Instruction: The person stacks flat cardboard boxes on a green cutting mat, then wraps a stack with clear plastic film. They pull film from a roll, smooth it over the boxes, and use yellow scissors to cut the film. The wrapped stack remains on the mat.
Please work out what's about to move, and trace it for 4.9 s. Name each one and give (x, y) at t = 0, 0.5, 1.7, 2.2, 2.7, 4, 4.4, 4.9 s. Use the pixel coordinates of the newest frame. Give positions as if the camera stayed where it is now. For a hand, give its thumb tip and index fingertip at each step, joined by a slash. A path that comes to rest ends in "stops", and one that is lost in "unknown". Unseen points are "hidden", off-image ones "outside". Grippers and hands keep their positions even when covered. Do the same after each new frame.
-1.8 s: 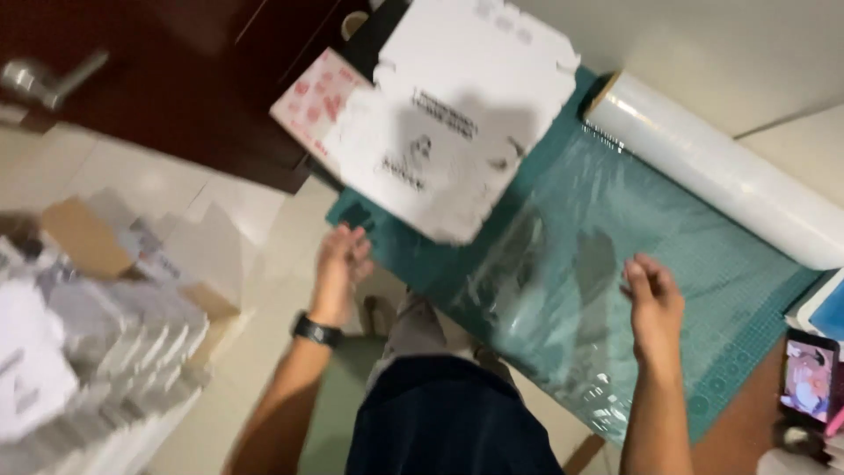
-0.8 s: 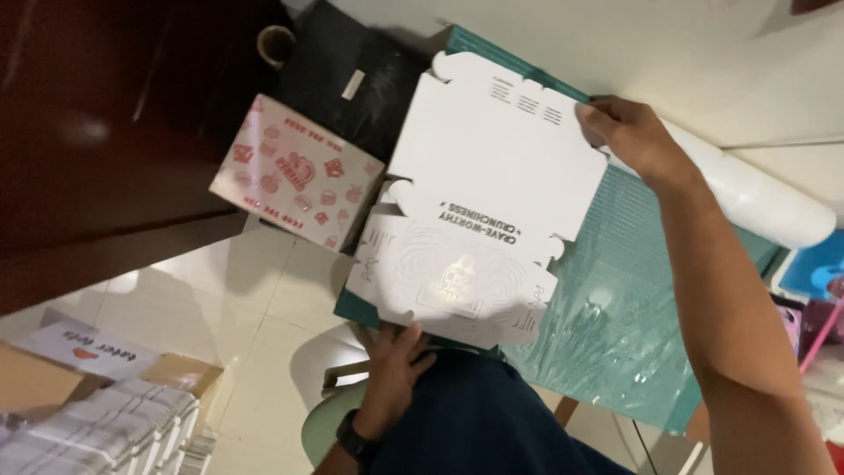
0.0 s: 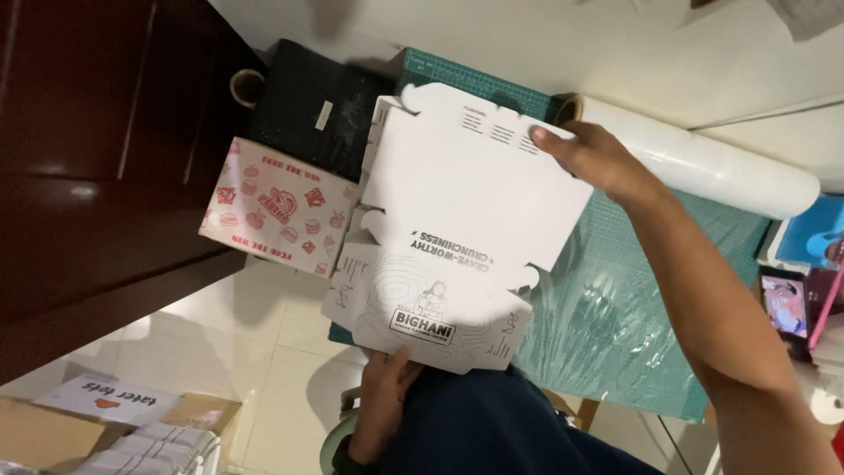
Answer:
bunch of flat white printed boxes: (456, 235) (454, 292) (493, 357) (661, 331) (640, 296) (638, 293) (636, 294) (649, 298)
left hand: (406, 347)/(401, 329) (352, 344)/(348, 327) (367, 389)/(341, 383) (592, 303)/(576, 294) (577, 263)/(560, 261) (549, 263)/(536, 258) (547, 286)/(533, 269) (559, 291)/(539, 280)
right hand: (533, 131)/(562, 128) (573, 256)/(567, 253) (644, 344)/(620, 335) (742, 344)/(715, 350) (718, 306)/(692, 317) (711, 307)/(686, 316) (723, 315)/(701, 323) (741, 363)/(734, 357)

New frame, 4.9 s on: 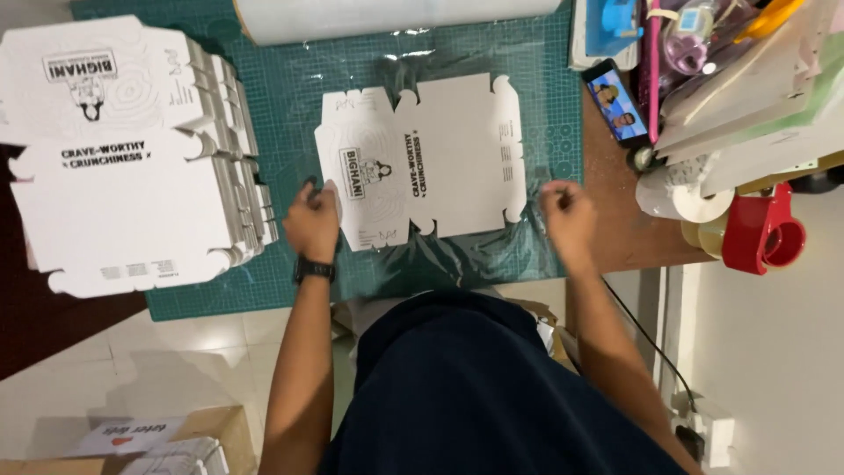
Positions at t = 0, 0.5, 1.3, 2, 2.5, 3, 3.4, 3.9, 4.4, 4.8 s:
bunch of flat white printed boxes: (108, 161) (108, 161) (108, 161) (108, 161) (108, 161) (111, 168) (117, 168) (112, 167) (143, 223) (137, 226)
left hand: (333, 191)/(315, 188) (234, 343)/(236, 336) (23, 256)/(32, 247) (76, 280)/(101, 278) (92, 281)/(117, 283) (132, 284)/(158, 272) (137, 275)/(158, 267) (130, 277)/(156, 268) (54, 294)/(100, 300) (50, 303)/(93, 307)
right hand: (550, 191)/(544, 188) (401, 230)/(401, 219) (248, 219)/(271, 204) (259, 233)/(282, 221) (216, 171)/(241, 160) (130, 19)/(157, 36) (144, 37)/(165, 42) (138, 32)/(153, 24) (235, 169)/(265, 162) (205, 220)/(238, 181)

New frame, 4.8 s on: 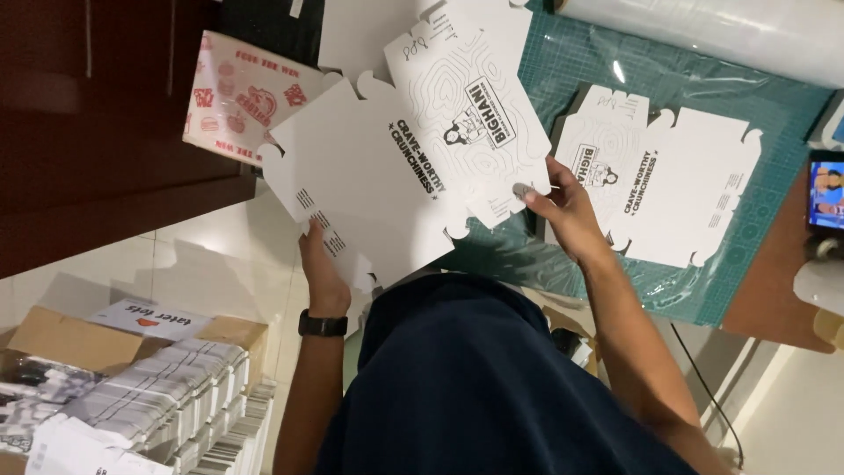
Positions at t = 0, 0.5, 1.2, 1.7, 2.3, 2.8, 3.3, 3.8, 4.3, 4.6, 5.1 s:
bunch of flat white printed boxes: (409, 161) (408, 161) (410, 161) (399, 165) (614, 235) (648, 182) (637, 185) (635, 179) (635, 181) (645, 184) (637, 181)
left hand: (311, 210)/(315, 219) (310, 213)/(316, 219) (304, 208)/(318, 205) (318, 229)/(310, 231) (520, 223)/(508, 217) (594, 154)/(568, 166) (572, 157)/(542, 149) (570, 173)/(542, 164) (569, 173)/(542, 172) (601, 175)/(569, 175) (572, 194)/(538, 201)
right hand: (522, 190)/(539, 156) (501, 188)/(536, 153) (519, 100)/(533, 94) (521, 116)/(524, 126) (739, 254)/(722, 253) (753, 200)/(727, 217) (743, 199)/(720, 216) (753, 203)/(772, 199) (742, 199)/(741, 195) (753, 194)/(740, 196) (744, 210)/(731, 216)

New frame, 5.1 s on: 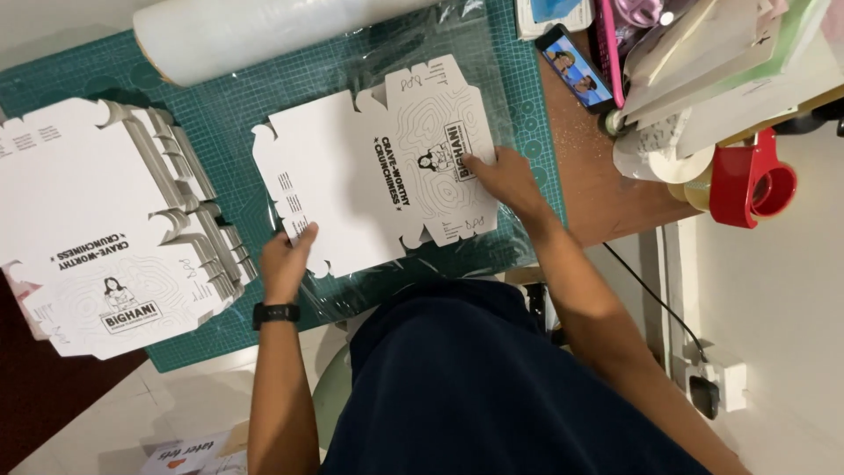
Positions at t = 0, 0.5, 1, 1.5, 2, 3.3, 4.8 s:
bunch of flat white printed boxes: (382, 173) (380, 174) (380, 171) (400, 173) (400, 173) (400, 173) hidden
bunch of flat white printed boxes: (90, 240) (90, 240) (90, 240) (90, 240) (90, 240) (82, 259) (383, 180)
left hand: (312, 227)/(303, 243) (300, 205)/(285, 221) (298, 208)/(294, 215) (279, 304)/(279, 299) (140, 334)/(165, 329) (123, 349)/(141, 332) (292, 200)/(292, 208)
right hand: (460, 158)/(480, 159) (454, 145)/(475, 143) (459, 140)/(475, 139) (453, 180)/(458, 163) (180, 159)/(186, 147) outside/(52, 144) (459, 160)/(490, 158)

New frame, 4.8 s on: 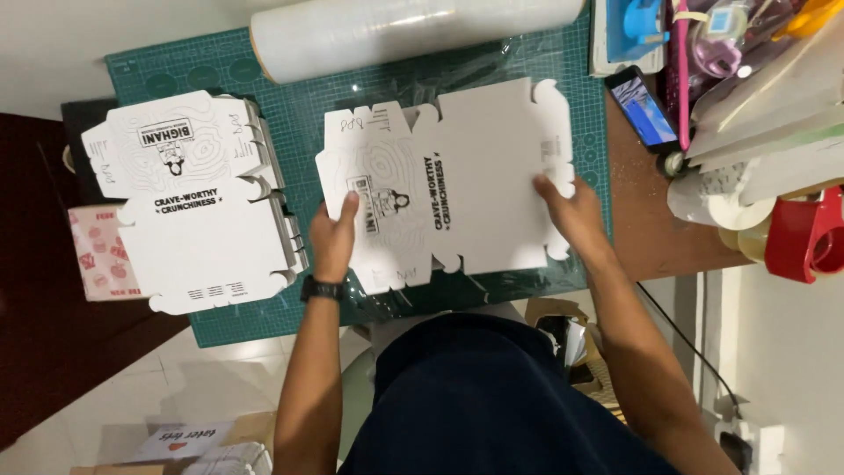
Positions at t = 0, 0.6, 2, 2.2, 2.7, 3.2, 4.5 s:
left hand: (358, 196)/(353, 205) (348, 205)/(332, 209) (364, 216)/(354, 226) (369, 233)/(362, 249) (360, 217)/(348, 225) (359, 204)/(351, 214) (203, 293)/(229, 294)
right hand: (525, 177)/(549, 180) (531, 168)/(543, 177) (541, 160)/(554, 165) (547, 180)/(560, 182) (547, 174)/(558, 175) (535, 151)/(551, 154) (294, 322)/(292, 302)

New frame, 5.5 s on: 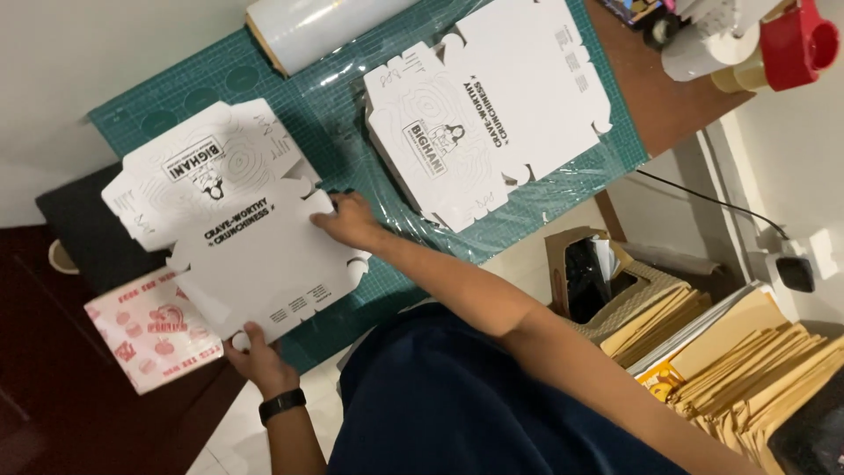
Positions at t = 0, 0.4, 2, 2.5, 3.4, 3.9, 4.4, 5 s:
bunch of flat white printed boxes: (240, 227) (241, 229) (227, 278) (228, 283) (330, 275) (556, 126) (534, 87) (534, 83)
left hand: (247, 316)/(223, 324) (250, 323)/(228, 324) (262, 360)/(269, 348) (248, 359)/(262, 348) unknown
right hand: (310, 216)/(330, 197) (299, 207)/(329, 193) (221, 198)/(227, 160) (173, 187)/(224, 169) (355, 192)/(381, 188) (601, 77)/(601, 94) (586, 29)/(583, 63) (590, 26)/(588, 56)

